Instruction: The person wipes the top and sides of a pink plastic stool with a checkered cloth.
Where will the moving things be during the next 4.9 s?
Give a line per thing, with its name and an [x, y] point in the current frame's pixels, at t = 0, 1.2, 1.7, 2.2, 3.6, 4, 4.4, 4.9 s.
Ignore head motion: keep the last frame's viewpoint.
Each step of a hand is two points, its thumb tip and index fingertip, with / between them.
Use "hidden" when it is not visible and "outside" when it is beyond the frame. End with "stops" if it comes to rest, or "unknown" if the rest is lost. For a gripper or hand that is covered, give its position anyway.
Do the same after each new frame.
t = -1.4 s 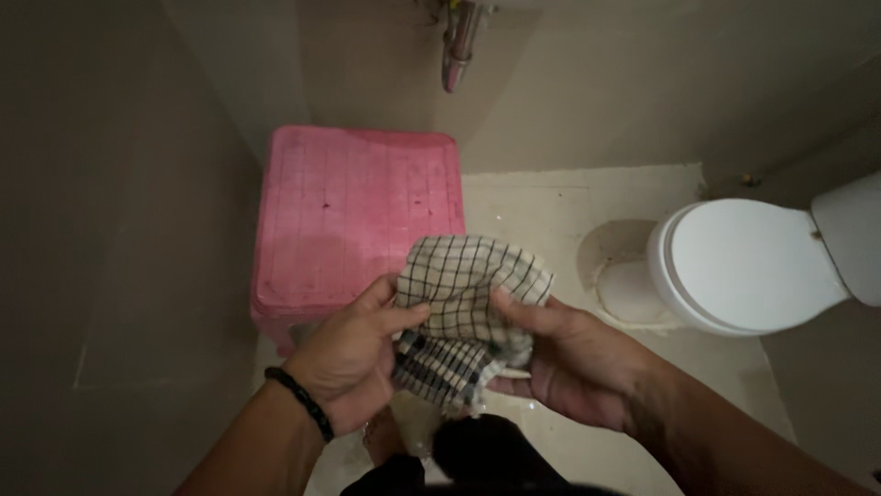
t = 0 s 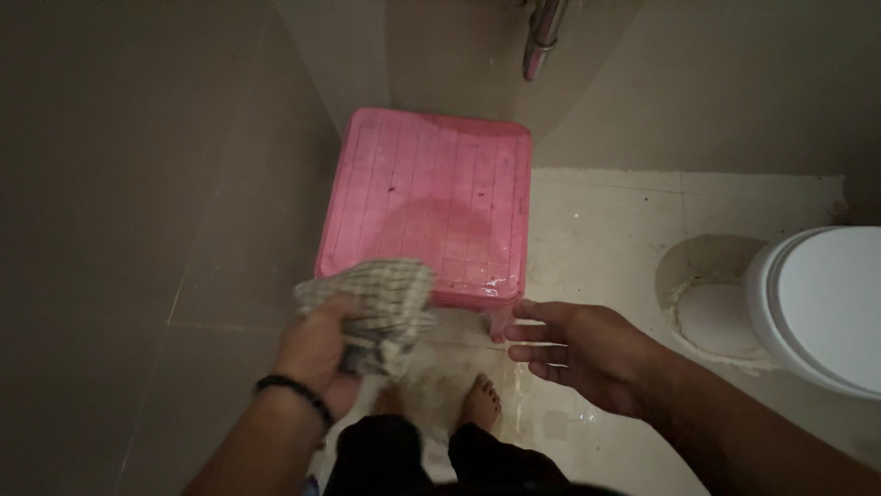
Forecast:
checkered cloth: [372, 311] [307, 212] [371, 245] [386, 236] [435, 180] [481, 205] [362, 179] [435, 242]
left hand: [360, 304]/[372, 294] [310, 232]/[304, 208] [402, 274]/[403, 234] [398, 267]/[410, 240] [452, 229]/[456, 197] [485, 250]/[507, 229] [393, 194]/[388, 168] [432, 278]/[459, 254]
right hand: [532, 307]/[509, 317] [486, 268]/[479, 282] [496, 302]/[501, 260] [502, 303]/[500, 272] [491, 300]/[511, 268] [489, 302]/[509, 270] [490, 308]/[502, 272] [490, 300]/[491, 268]

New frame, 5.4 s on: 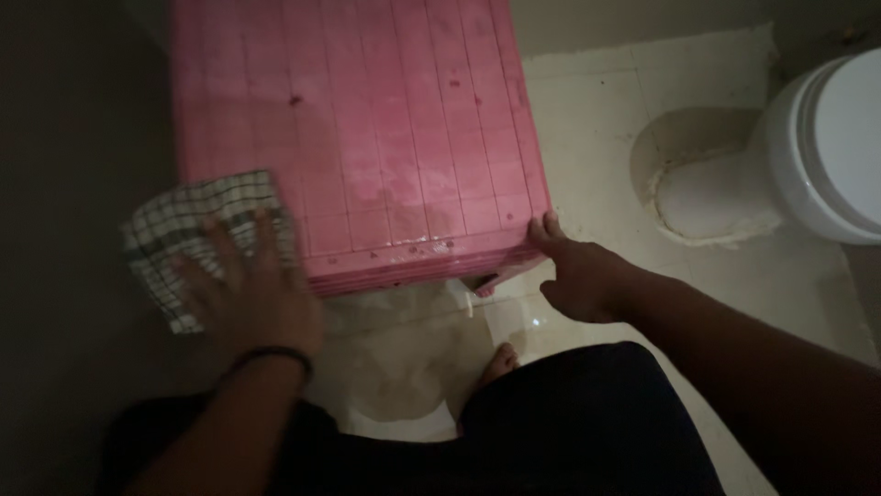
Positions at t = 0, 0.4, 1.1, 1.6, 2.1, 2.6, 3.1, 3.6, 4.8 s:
checkered cloth: [209, 245] [467, 203] [226, 77] [490, 101] outside [132, 21] [211, 259] [554, 377] outside
left hand: [298, 264]/[265, 211] [504, 270]/[525, 215] [262, 139]/[262, 84] [500, 163]/[528, 135] [391, 13]/outside [175, 99]/[154, 40] [278, 316]/[256, 241] [539, 315]/[565, 315] unknown
right hand: [556, 288]/[540, 219] [562, 252]/[578, 175] [451, 224]/[481, 164] [457, 242]/[478, 201] [448, 247]/[470, 180] [454, 243]/[471, 193] [471, 243]/[480, 175] [596, 316]/[593, 317] unknown

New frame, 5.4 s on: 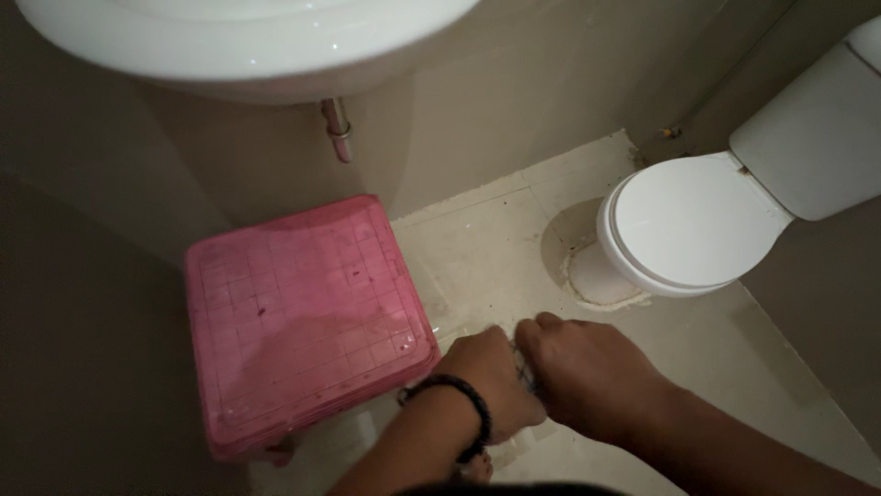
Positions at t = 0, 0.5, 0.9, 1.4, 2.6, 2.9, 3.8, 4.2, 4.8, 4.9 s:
checkered cloth: [524, 369] [576, 328] [584, 316] [592, 303] [477, 324] [473, 344] [331, 333] [318, 385] [331, 355] [326, 356]
left hand: [537, 416]/[499, 367] [580, 371]/[553, 356] [613, 293]/[610, 276] [588, 340]/[564, 293] [435, 255]/[460, 297] [440, 274]/[450, 308] [317, 313]/[330, 312] [314, 355]/[322, 367] [313, 327]/[325, 338] [312, 326]/[324, 336]
right hand: [548, 390]/[534, 349] [595, 340]/[586, 315] [621, 320]/[631, 322] [590, 332]/[595, 291] [467, 272]/[448, 296] [454, 275]/[452, 330] [454, 332]/[449, 343] [460, 338]/[452, 348] [488, 301]/[478, 317] [488, 295]/[478, 311]

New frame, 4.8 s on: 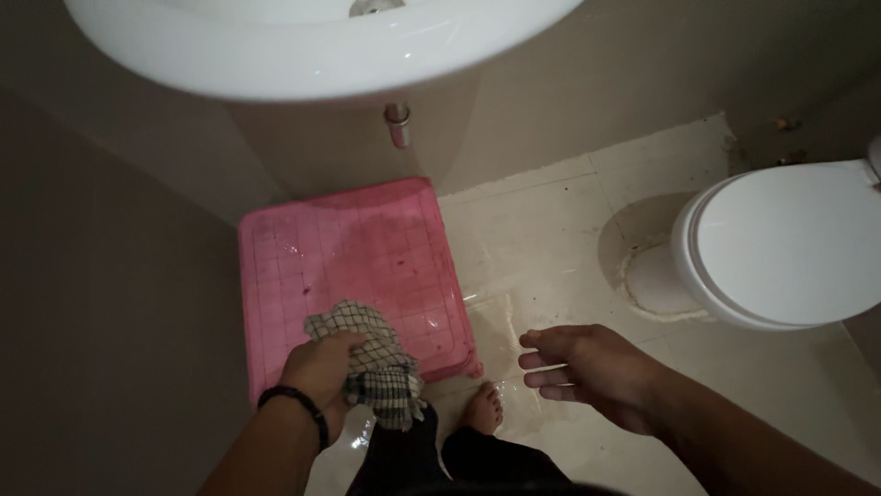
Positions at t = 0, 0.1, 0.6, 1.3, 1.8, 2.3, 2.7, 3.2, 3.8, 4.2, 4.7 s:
checkered cloth: [372, 361] [367, 363] [354, 360] [344, 371] [331, 360] [334, 350] [335, 363] [363, 385] [356, 393] [343, 399] [333, 305]
left hand: [357, 333]/[368, 343] [356, 333]/[368, 341] [347, 334]/[351, 349] [335, 351]/[332, 374] [325, 341]/[310, 357] [331, 327]/[330, 347] [337, 343]/[335, 352] [352, 363]/[334, 368] [352, 372]/[332, 368] [342, 376]/[340, 375] [336, 292]/[337, 291]
right hand: [537, 337]/[524, 346] [538, 332]/[525, 341] [545, 322]/[532, 335] [545, 322]/[535, 332] [532, 314]/[523, 325] [522, 332]/[513, 342] [531, 337]/[523, 346] [542, 342]/[531, 350] [531, 356]/[522, 366] [509, 376]/[499, 385] [401, 383]/[434, 334]

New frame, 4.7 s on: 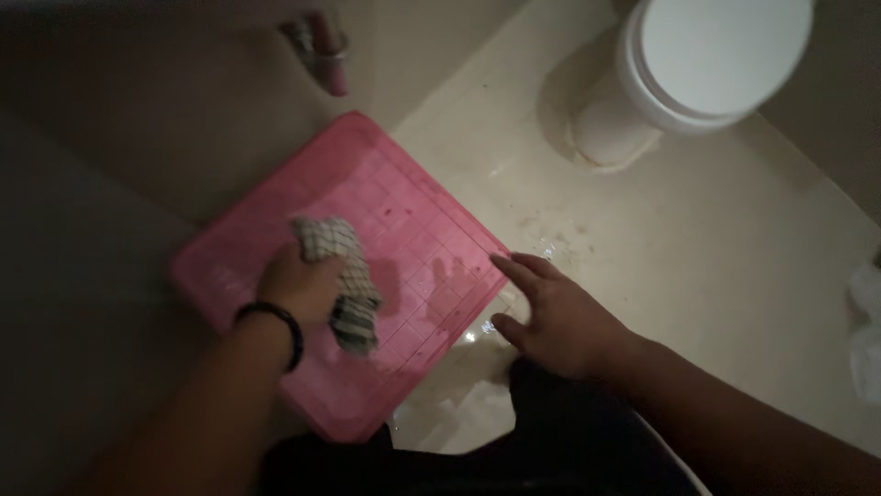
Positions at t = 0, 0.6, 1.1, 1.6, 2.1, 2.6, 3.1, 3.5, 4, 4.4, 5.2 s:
checkered cloth: [341, 280] [357, 204] [443, 268] [430, 205] [365, 148] [445, 266] [360, 210] [334, 160] [417, 207] [362, 181] [348, 265]
left hand: [339, 262]/[334, 261] [357, 232]/[366, 219] [422, 297]/[459, 288] [432, 250]/[458, 227] [379, 198]/[396, 171] [416, 296]/[456, 289] [365, 262]/[387, 230] [340, 198]/[349, 185] [401, 236]/[433, 228] [373, 217]/[377, 189] [343, 319]/[367, 295]
right hand: [495, 324]/[495, 251] [419, 336]/[423, 280] [405, 364]/[416, 328] [403, 365]/[415, 317] [398, 362]/[416, 309] [396, 373]/[416, 329] [386, 372]/[408, 315] [386, 375]/[403, 320] [388, 373]/[404, 317] [391, 376]/[407, 317] [381, 368]/[428, 295]

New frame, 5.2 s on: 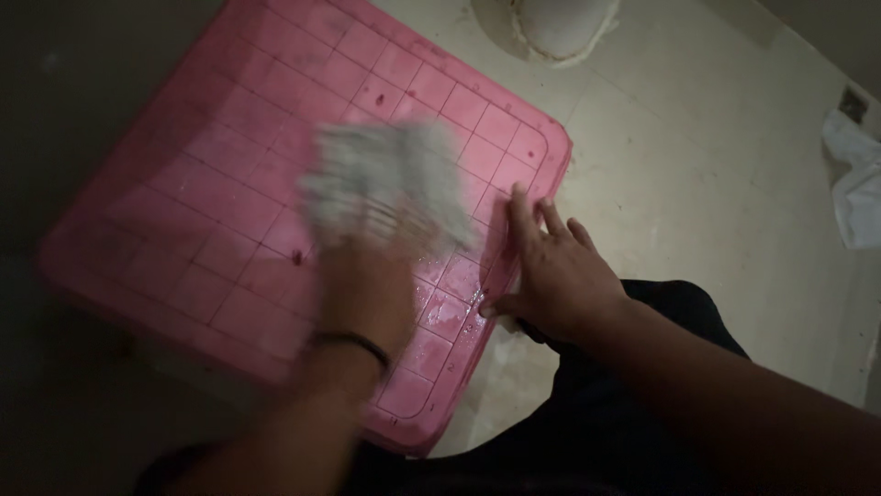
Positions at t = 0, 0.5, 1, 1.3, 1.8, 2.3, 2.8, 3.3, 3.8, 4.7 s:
checkered cloth: [385, 186] [232, 97] [420, 165] [215, 100] [365, 214] [437, 248] [137, 156] [377, 291] [312, 254] [398, 356]
left hand: [403, 269]/[427, 225] [261, 175]/[284, 124] [368, 226]/[435, 191] [227, 175]/[265, 125] [338, 287]/[381, 253] [406, 319]/[426, 275] [195, 235]/[202, 191] [335, 371]/[373, 325] [310, 311]/[327, 270] [380, 439]/[409, 404]
right hand: [488, 318]/[524, 191] [491, 319]/[490, 219] [483, 317]/[491, 225] [483, 318]/[485, 221] [501, 332]/[485, 225] [537, 264]/[501, 197] [456, 304]/[508, 213] [451, 321]/[503, 205] [440, 306]/[514, 222] [465, 295]/[500, 216]

